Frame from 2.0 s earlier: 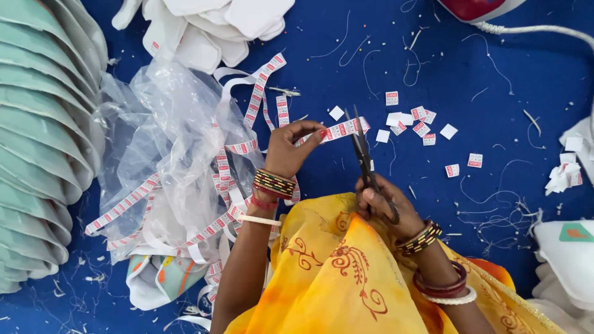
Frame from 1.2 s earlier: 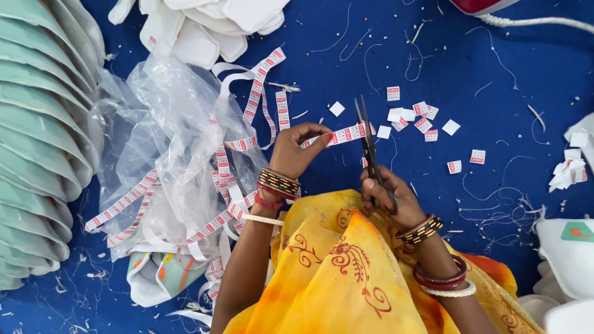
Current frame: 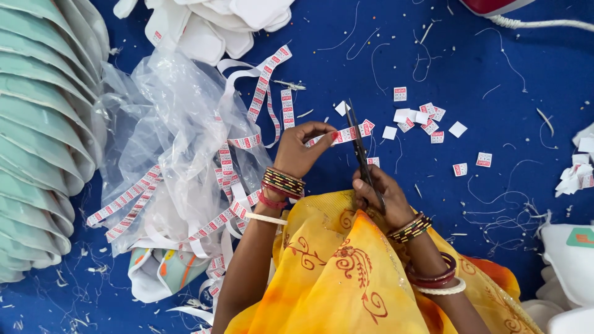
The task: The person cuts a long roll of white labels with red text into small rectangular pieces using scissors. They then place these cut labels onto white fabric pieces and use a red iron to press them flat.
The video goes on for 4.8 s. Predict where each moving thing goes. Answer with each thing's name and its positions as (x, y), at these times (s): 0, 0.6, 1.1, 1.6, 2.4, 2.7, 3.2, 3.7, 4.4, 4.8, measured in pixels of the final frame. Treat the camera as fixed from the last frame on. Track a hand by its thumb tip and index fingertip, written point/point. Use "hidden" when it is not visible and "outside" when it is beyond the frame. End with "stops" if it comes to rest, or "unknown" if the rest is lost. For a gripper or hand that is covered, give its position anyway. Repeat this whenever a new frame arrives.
black scissors: (361, 154) (362, 156) (355, 156) (370, 145) (354, 161) (362, 155) (363, 153) (362, 150) (354, 158) (354, 156)
long white label strip with red print: (320, 140) (319, 139) (321, 140) (330, 162) (311, 140) (316, 142) stops
left hand: (333, 137)/(334, 131) (331, 135)/(331, 128) (339, 134)/(341, 128) (350, 163)/(354, 159) (320, 137)/(322, 131) (327, 140)/(329, 134) (329, 139)/(332, 133) (330, 138)/(332, 132) (328, 132)/(330, 126) (335, 136)/(336, 129)
right hand: (355, 181)/(354, 180) (355, 189)/(358, 184) (350, 184)/(350, 180) (355, 178)/(359, 167) (349, 189)/(347, 184) (356, 184)/(356, 180) (358, 183)/(357, 178) (355, 184)/(357, 179) (351, 189)/(350, 186) (349, 184)/(349, 181)

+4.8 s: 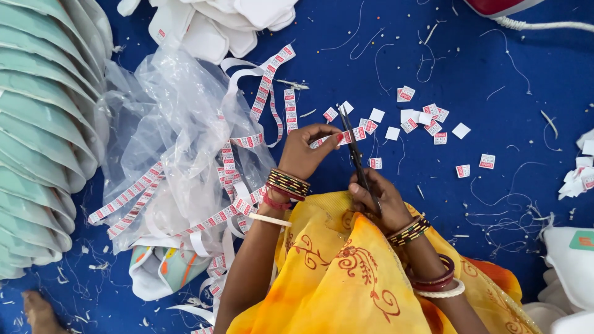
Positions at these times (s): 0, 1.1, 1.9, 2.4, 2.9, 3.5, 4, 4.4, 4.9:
black scissors: (356, 158) (356, 168) (361, 157) (354, 162) (356, 158) (390, 173) (531, 168) (533, 214) (546, 212)
long white label strip with red print: (320, 142) (302, 133) (314, 140) (315, 139) (318, 142) (318, 173) (288, 201) stops
pile of small cut labels: (424, 119) (424, 119) (424, 119) (424, 119) (424, 119) (424, 119) (398, 127) (435, 139) (437, 144)
left hand: (337, 138)/(339, 131) (310, 129)/(311, 123) (328, 138)/(329, 131) (332, 133)/(333, 127) (336, 137)/(338, 132) (329, 178)/(331, 173) (375, 159)/(332, 109) (433, 221)/(438, 151) (277, 229)/(284, 203)
right hand: (352, 185)/(352, 183) (354, 202)/(352, 197) (354, 188)/(356, 185) (350, 193)/(350, 190) (349, 191)/(352, 187) (375, 185)/(384, 176) (504, 204)/(533, 197) (512, 252)/(556, 237) (519, 261)/(524, 242)

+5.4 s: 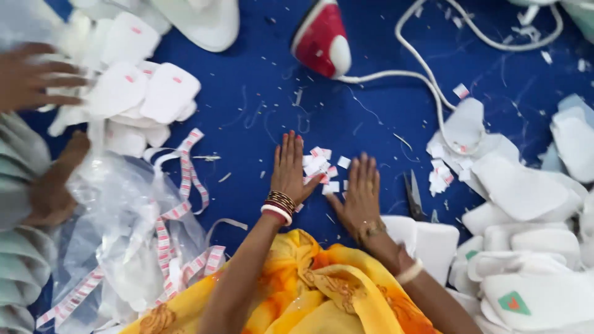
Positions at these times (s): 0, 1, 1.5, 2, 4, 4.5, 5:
pile of small cut labels: (320, 167) (345, 181) (347, 183) (350, 186) (345, 179) stops
left hand: (324, 177)/(298, 139) (359, 195)/(339, 157) (356, 193)/(340, 156) (359, 194)/(342, 158) (290, 163)/(292, 149) (293, 152)/(295, 136) (301, 156)/(302, 138)
right hand: (326, 196)/(357, 162) (484, 171)/(484, 165) (481, 167)/(484, 163) (485, 170)/(487, 165) unknown

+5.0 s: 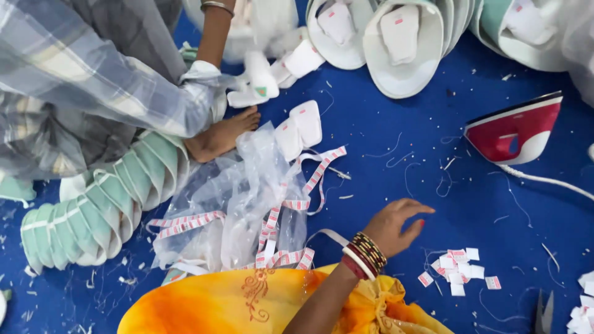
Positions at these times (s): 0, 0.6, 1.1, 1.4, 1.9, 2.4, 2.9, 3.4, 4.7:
white fabric piece: hidden (421, 241) (439, 237) (422, 221) stops
white fabric piece: hidden (389, 207) (379, 200) (375, 194) stops
left hand: (425, 225)/(433, 210) (378, 212)/(383, 201) (370, 206)/(361, 186) (391, 216)/(382, 192) (418, 249)/(426, 224) (412, 248)/(424, 224) (413, 250)/(421, 221) (416, 246)/(422, 219) (419, 249)/(424, 216)
right hand: (545, 299)/(540, 279) (445, 225)/(446, 213) (465, 228)/(469, 219) (473, 236)/(478, 228) (475, 258)/(473, 251) (443, 220)/(438, 216) (433, 211)/(431, 207) (430, 215)/(429, 208) (488, 184)/(534, 175)

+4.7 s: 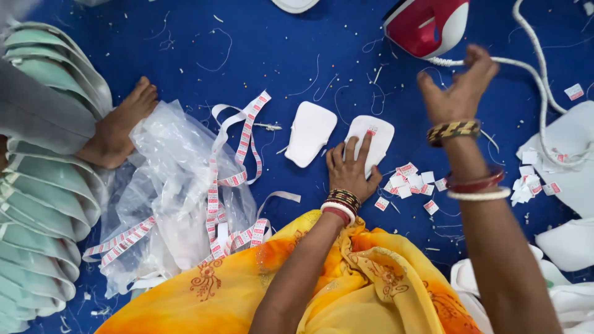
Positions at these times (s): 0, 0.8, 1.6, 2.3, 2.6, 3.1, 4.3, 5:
red and white iron: (426, 26) (406, 114) (393, 115) (390, 110) (393, 111) (479, 78) stops
white fabric piece: (369, 142) (369, 142) (369, 142) (369, 142) (369, 142) (377, 139) (277, 101) (277, 101)
white fabric piece: (310, 134) (310, 134) (310, 134) (310, 134) (310, 134) (310, 134) (371, 136) (375, 141)
small red and white label: (372, 132) hidden hidden hidden hidden (381, 126) (276, 83) (276, 83)
small red and white label: hidden hidden hidden hidden hidden hidden (380, 141) (367, 123)
left hand: (374, 168)/(369, 134) (371, 168)/(366, 134) (372, 162)/(359, 149) (366, 160)/(361, 150) (366, 160)/(361, 150) (369, 164)/(361, 145) (369, 167)/(362, 151) (362, 164)/(362, 128)
right hand: (424, 77)/(468, 51) (372, 127)/(395, 108) (359, 126)/(381, 110) (359, 120)/(380, 105) (365, 118)/(387, 99) (476, 96)/(493, 77) (383, 142)/(380, 137) (368, 124)/(376, 119)

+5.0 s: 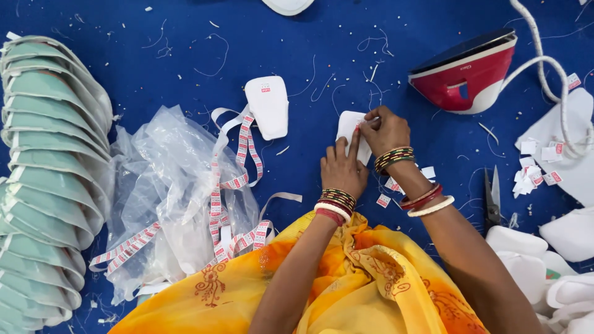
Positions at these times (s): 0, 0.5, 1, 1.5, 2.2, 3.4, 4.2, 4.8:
red and white iron: (464, 76) (462, 76) (393, 108) (385, 95) (386, 125) (455, 56) stops
white fabric piece: (267, 107) (267, 107) (267, 107) (267, 107) (267, 107) (253, 69) (259, 96) (259, 96)
white fabric piece: (354, 136) (354, 136) (354, 136) (354, 136) (354, 136) (279, 73) (260, 73) (260, 73)
white fabric piece: hidden hidden hidden hidden hidden hidden (382, 151) (365, 149)
small red and white label: (359, 124) (359, 126) (359, 126) (359, 126) hidden (277, 60) (256, 58) (256, 58)
left hand: (358, 165)/(355, 129) (359, 167)/(354, 130) (360, 168)/(353, 129) (358, 161)/(354, 143) (362, 164)/(350, 151) (270, 88)/(246, 78) (381, 170)/(373, 152) (366, 164)/(366, 146)
right hand: (361, 125)/(369, 119) (455, 103)/(487, 95) (362, 123)/(387, 108) (353, 109)/(376, 93) (357, 140)/(374, 125) (520, 154)/(534, 140) (423, 171)/(429, 164) (408, 155)/(411, 152)

